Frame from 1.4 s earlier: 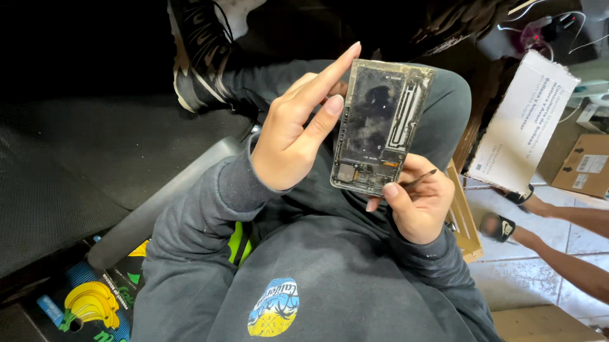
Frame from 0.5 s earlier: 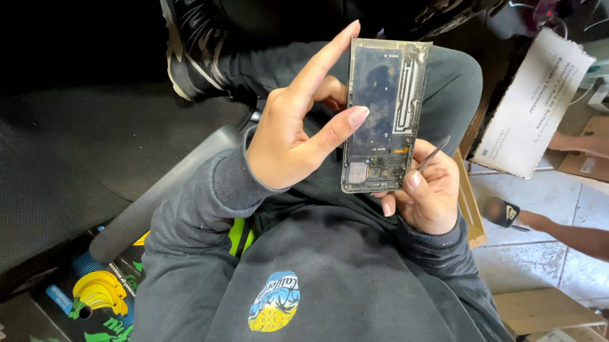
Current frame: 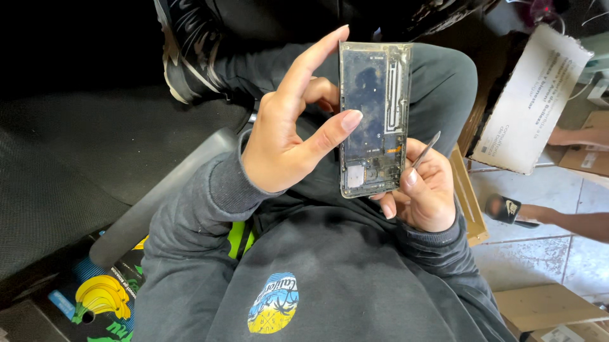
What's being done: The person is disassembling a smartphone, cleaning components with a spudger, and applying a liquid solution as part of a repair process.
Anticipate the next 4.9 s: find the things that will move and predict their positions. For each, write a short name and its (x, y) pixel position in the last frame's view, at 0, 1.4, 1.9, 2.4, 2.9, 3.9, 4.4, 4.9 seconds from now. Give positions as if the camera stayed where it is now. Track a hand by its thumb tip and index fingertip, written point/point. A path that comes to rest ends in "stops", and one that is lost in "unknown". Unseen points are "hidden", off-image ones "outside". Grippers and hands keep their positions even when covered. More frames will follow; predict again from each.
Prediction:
opened smartphone: (375, 120) (372, 106) (362, 108) (384, 153) (395, 135) (378, 169) (419, 139) (441, 109)
metal spudger: (422, 157) (429, 158) (422, 149) (461, 125) (491, 135) (422, 115) (520, 100) (520, 137)
left hand: (353, 115)/(336, 32) (352, 108)/(330, 38) (351, 112)/(321, 34) (366, 143)/(389, 114) (366, 143)/(381, 100) (374, 166)/(385, 137) (409, 135)/(396, 93) (431, 110)/(430, 76)
right hand: (407, 174)/(381, 149) (403, 157)/(394, 139) (397, 150)/(388, 140) (434, 123)/(417, 114) (463, 132)/(462, 85) (393, 115)/(378, 98) (520, 94)/(495, 74) (535, 121)/(508, 111)

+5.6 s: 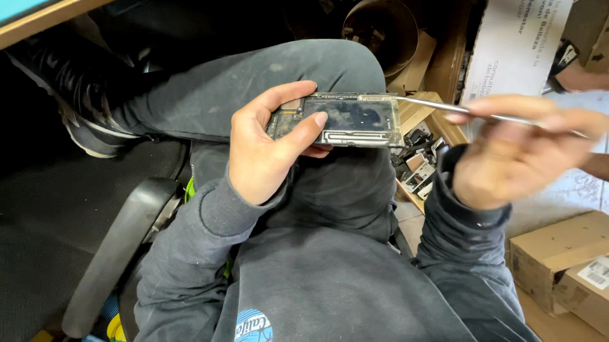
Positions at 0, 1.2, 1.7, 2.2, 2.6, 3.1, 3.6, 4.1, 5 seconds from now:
opened smartphone: (337, 121) (338, 125) (339, 133) (340, 134) (342, 136) (341, 135) (341, 133) (337, 133) (337, 127)
metal spudger: (495, 116) (427, 108) (394, 121) (412, 125) (396, 124) (388, 132) (375, 114) (368, 108) (365, 104)
left hand: (323, 115)/(317, 89) (325, 130)/(311, 87) (322, 137)/(287, 81) (321, 136)/(303, 96) (322, 139)/(305, 95) (326, 139)/(307, 95) (325, 136)/(307, 90) (322, 131)/(308, 82) (323, 128)/(310, 80)
right hand: (518, 123)/(546, 121) (457, 102)/(482, 115) (421, 121)/(443, 134) (439, 133)/(454, 148) (406, 128)/(428, 140) (388, 130)/(394, 130) (383, 114)/(390, 116) (387, 99)/(401, 110) (379, 101)/(391, 117)

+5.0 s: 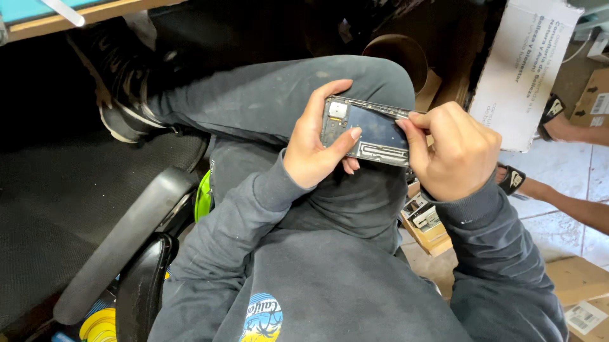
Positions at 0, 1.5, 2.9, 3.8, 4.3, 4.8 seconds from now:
right hand: (408, 112)/(417, 127) (411, 104)/(420, 109) (410, 99)/(418, 104) (410, 95)/(419, 110) (406, 99)/(412, 99) (406, 98)/(411, 101)

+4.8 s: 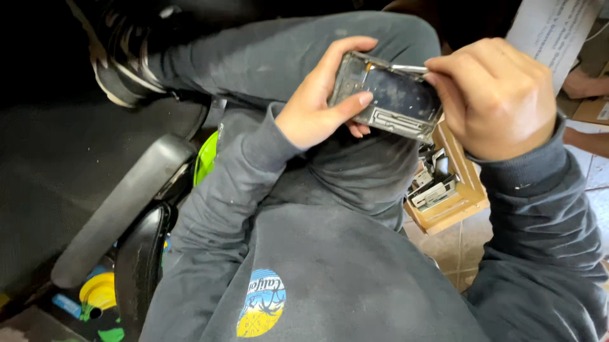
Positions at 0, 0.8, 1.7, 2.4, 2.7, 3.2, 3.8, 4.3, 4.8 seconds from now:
opened smartphone: (387, 96) (386, 102) (385, 100) (386, 95) (387, 94) (378, 88) (364, 93) (352, 97) (352, 97)
metal spudger: (416, 69) (415, 77) (402, 72) (403, 68) (404, 65) (407, 65) (411, 55) (409, 59) (414, 61)
left hand: (371, 95)/(372, 46) (361, 95)/(364, 55) (377, 106)/(368, 54) (377, 101)/(367, 49) (379, 100)/(368, 48) (375, 73)/(356, 46) (375, 85)/(361, 62) (366, 93)/(361, 68) (363, 94)/(363, 64)
right hand: (431, 61)/(436, 64) (432, 73)/(433, 72) (423, 71)/(423, 71) (412, 68)/(420, 70) (412, 66)/(420, 68) (416, 64)/(422, 67) (424, 54)/(434, 60) (423, 57)/(434, 64) (434, 55)/(443, 66)

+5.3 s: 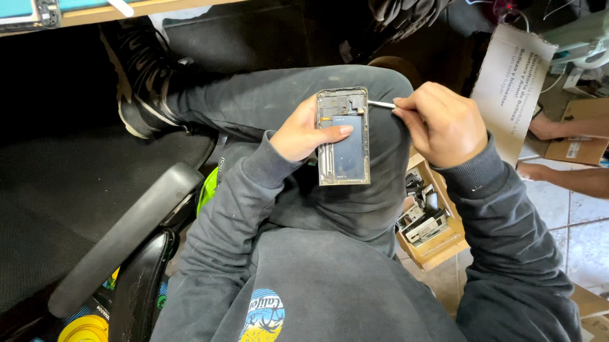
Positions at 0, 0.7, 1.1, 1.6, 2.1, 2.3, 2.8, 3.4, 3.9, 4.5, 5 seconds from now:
opened smartphone: (344, 136) (347, 141) (347, 132) (343, 129) (353, 134) (357, 133) (375, 171) (362, 153) (364, 151) (371, 140) (374, 143)
metal spudger: (387, 105) (381, 106) (395, 117) (395, 125) (404, 110) (394, 121) (401, 213) (404, 188) (389, 151) (394, 150) (392, 146)
left hand: (351, 132)/(348, 100) (358, 137)/(357, 108) (351, 119)/(352, 101) (347, 115)/(343, 93) (356, 126)/(351, 118) (357, 131)/(353, 127) (369, 176)/(381, 158) (366, 155)/(357, 146) (367, 149)/(356, 142) (376, 144)/(364, 139) (378, 142)/(364, 143)
right hand: (395, 105)/(403, 109) (386, 103)/(397, 111) (406, 115)/(412, 119) (405, 125)/(410, 127) (376, 128)/(391, 98) (376, 120)/(384, 94) (410, 163)/(410, 157) (382, 146)/(388, 131) (375, 130)/(386, 130) (381, 124)/(388, 120) (382, 122)/(395, 123)

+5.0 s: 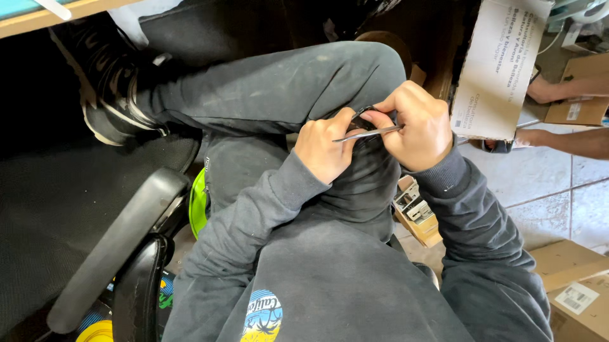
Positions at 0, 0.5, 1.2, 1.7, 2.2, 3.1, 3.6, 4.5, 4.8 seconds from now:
opened smartphone: (359, 130) (349, 136) (351, 136) (350, 136) (364, 146) (354, 119) (351, 115) stops
metal spudger: (378, 131) (391, 125) (393, 128) (393, 132) (413, 119) (384, 121) (377, 110) (373, 100) (376, 103)
left hand: (364, 128)/(349, 130) (359, 130)/(345, 128) (364, 126)/(353, 126) (361, 122)/(361, 113) (368, 161)/(371, 114) (350, 121)/(345, 94) (350, 114)/(345, 92) stops
right hand: (365, 107)/(379, 106) (371, 109)/(373, 104) (375, 111)/(381, 106) (371, 115)/(376, 96) (388, 99)/(389, 81) (398, 127)/(393, 128) (389, 112)/(389, 119) (385, 101)/(389, 109) (388, 105)/(396, 107)

